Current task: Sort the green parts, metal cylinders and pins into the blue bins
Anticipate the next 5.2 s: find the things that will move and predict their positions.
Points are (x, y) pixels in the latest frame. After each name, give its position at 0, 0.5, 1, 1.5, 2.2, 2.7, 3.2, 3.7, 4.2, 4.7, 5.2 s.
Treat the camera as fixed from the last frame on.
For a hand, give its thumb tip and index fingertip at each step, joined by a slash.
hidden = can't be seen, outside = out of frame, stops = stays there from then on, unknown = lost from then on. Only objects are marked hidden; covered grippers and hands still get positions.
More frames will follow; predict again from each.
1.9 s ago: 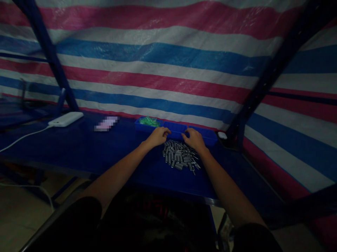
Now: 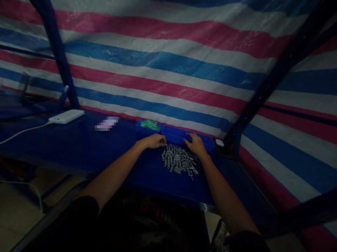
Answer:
small metal pin: (166, 144) (172, 137) (173, 138) (176, 134) (175, 135) hidden hidden hidden hidden hidden hidden
small metal pin: hidden hidden hidden hidden (168, 144) (170, 139) (173, 135) (173, 135) (184, 133) hidden hidden
left hand: (164, 146)/(165, 145) (171, 135)/(170, 141) (172, 142)/(174, 137) (169, 136)/(172, 139) (167, 141)/(168, 143) (171, 135)/(168, 143) (172, 137)/(173, 136) (171, 133)/(171, 138) (167, 148)/(168, 146) (171, 134)/(172, 133) (172, 133)/(173, 136)
right hand: (184, 140)/(186, 134) (173, 140)/(173, 135) (174, 137)/(175, 143) (177, 135)/(177, 133) (182, 136)/(182, 138) (172, 140)/(172, 138) (175, 137)/(174, 139) (174, 137)/(173, 135) (181, 136)/(182, 134) (174, 138)/(172, 137) (173, 138)/(173, 136)

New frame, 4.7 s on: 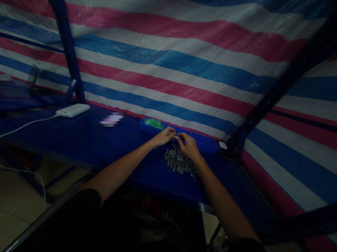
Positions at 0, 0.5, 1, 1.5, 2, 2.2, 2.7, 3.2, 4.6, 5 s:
small metal pin: (176, 136) (177, 135) (190, 133) hidden hidden hidden hidden hidden hidden hidden
small metal pin: hidden hidden hidden (169, 148) (178, 136) (177, 137) (177, 135) hidden hidden hidden
small metal pin: hidden hidden hidden hidden hidden hidden hidden (173, 147) (176, 136) (177, 135)
left hand: (175, 134)/(176, 133) (176, 133)/(176, 136) (163, 150)/(168, 151) (166, 147)/(168, 147) (175, 137)/(178, 136) (176, 139)/(178, 137) (176, 132)/(174, 141) (171, 148)/(171, 148) (176, 134)/(173, 141) (176, 133)/(173, 140)
right hand: (177, 138)/(176, 137) (177, 137)/(177, 136) (191, 133)/(191, 137) (179, 137)/(181, 136) (178, 138)/(178, 140) (179, 138)/(179, 140) (178, 138)/(178, 138) (186, 136)/(188, 135) (177, 138)/(176, 136) (177, 138)/(175, 136)

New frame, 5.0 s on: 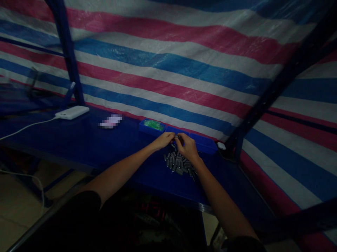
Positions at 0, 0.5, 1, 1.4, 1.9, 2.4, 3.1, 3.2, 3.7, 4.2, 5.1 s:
small metal pin: (176, 136) (179, 135) (176, 136) (177, 135) (187, 130) hidden hidden hidden hidden hidden hidden
small metal pin: hidden hidden hidden hidden hidden (173, 144) (178, 136) (178, 136) (187, 133) hidden hidden
small metal pin: hidden hidden hidden hidden hidden hidden hidden hidden hidden (173, 149) (179, 138)
left hand: (175, 135)/(172, 141) (178, 139)/(178, 134) (175, 135)/(175, 137) (176, 133)/(176, 137) (174, 144)/(176, 143) (172, 143)/(171, 145) (177, 138)/(177, 137) (176, 136)/(176, 138) (173, 146)/(179, 145) (171, 150)/(171, 148) (176, 140)/(178, 137)
right hand: (176, 139)/(175, 137) (182, 134)/(182, 137) (178, 138)/(177, 135) (179, 138)/(176, 134) (188, 132)/(187, 129) (183, 138)/(183, 133) (179, 138)/(177, 141) (179, 139)/(177, 137) (185, 134)/(184, 132) (181, 138)/(180, 136) (181, 137)/(179, 142)

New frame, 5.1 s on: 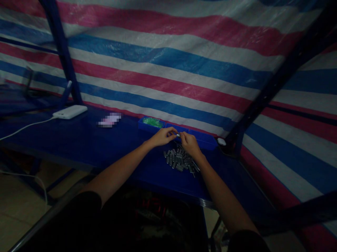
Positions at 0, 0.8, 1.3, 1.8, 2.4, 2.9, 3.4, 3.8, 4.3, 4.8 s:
small metal pin: hidden hidden hidden hidden (169, 148) (173, 133) (174, 133) (174, 132) (172, 133) (176, 131)
left hand: (176, 137)/(177, 134) (174, 132)/(174, 134) (176, 134)/(176, 131) (172, 134)/(174, 135) (167, 150)/(167, 151) (172, 135)/(173, 133) (173, 132)/(174, 134) (174, 129)/(170, 134) (173, 127)/(170, 134) (174, 131)/(175, 130)
right hand: (180, 133)/(179, 139) (178, 136)/(177, 133) (179, 133)/(178, 135) (180, 130)/(179, 128) (176, 136)/(175, 134) stops

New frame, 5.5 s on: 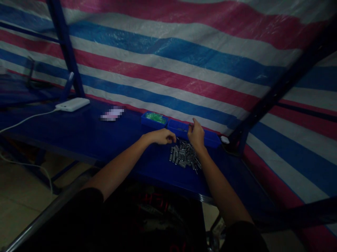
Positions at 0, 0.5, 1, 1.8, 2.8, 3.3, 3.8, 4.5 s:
small metal pin: hidden (175, 134) (176, 129) (190, 123) hidden hidden hidden hidden
small metal cylinder: hidden hidden hidden hidden (176, 131) (177, 130) (179, 128) (200, 128)
left hand: (172, 143)/(176, 143) (174, 136)/(174, 138) (175, 127)/(177, 131) (172, 149)/(177, 148) (176, 130)/(175, 137) (177, 128)/(178, 135) (177, 129)/(179, 129) (173, 145)/(174, 144)
right hand: (190, 125)/(191, 118) (177, 134)/(176, 128) (178, 131)/(176, 132) (191, 124)/(191, 120) (177, 135)/(175, 134) (178, 133)/(175, 131) (179, 131)/(178, 129) (198, 128)/(195, 132)

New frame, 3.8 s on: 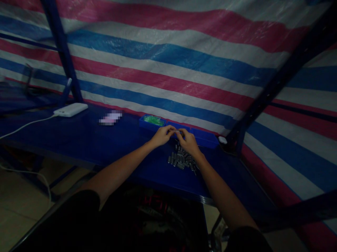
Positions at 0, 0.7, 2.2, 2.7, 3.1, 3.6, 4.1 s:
small metal cylinder: (177, 130) (198, 129) hidden hidden hidden hidden hidden
small metal pin: hidden hidden hidden (175, 136) (176, 135) (178, 133) (182, 130)
left hand: (175, 131)/(177, 131) (172, 147)/(172, 146) (172, 144)/(181, 142) (174, 138)/(175, 136) (175, 137)/(176, 133) (177, 136)/(177, 134) (177, 141)/(180, 141)
right hand: (177, 133)/(176, 131) (195, 129)/(193, 134) (187, 130)/(186, 133) (177, 138)/(177, 137) (177, 138)/(177, 139) (179, 134)/(178, 138) (184, 131)/(183, 133)

